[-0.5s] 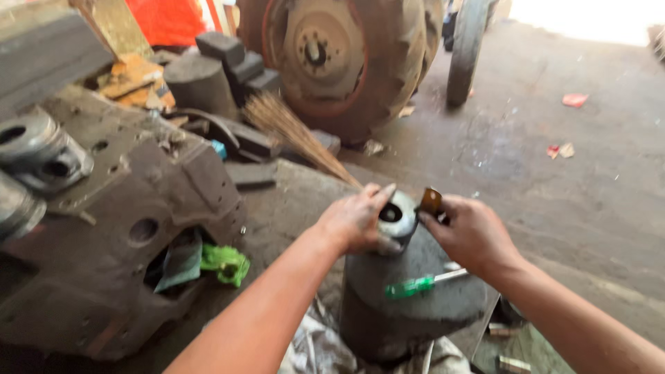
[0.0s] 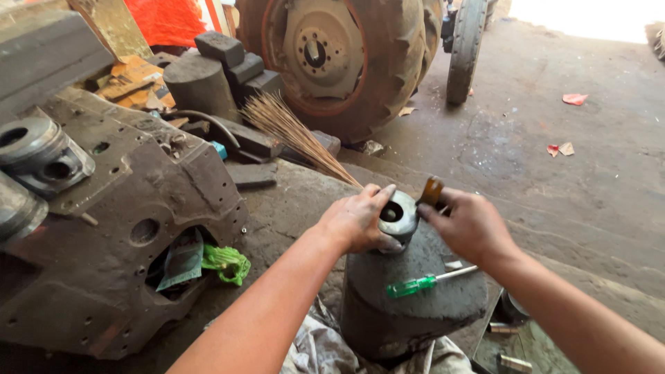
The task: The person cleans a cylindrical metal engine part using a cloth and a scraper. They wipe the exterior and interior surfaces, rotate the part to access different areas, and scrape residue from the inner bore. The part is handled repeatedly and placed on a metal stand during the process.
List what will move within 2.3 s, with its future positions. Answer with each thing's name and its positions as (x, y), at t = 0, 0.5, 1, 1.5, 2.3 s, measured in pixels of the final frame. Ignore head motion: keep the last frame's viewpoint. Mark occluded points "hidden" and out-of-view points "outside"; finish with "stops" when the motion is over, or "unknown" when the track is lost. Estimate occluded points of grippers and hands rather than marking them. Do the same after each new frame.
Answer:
brown flat scraper: (430, 193) (421, 193) (415, 198) (411, 207) (416, 200)

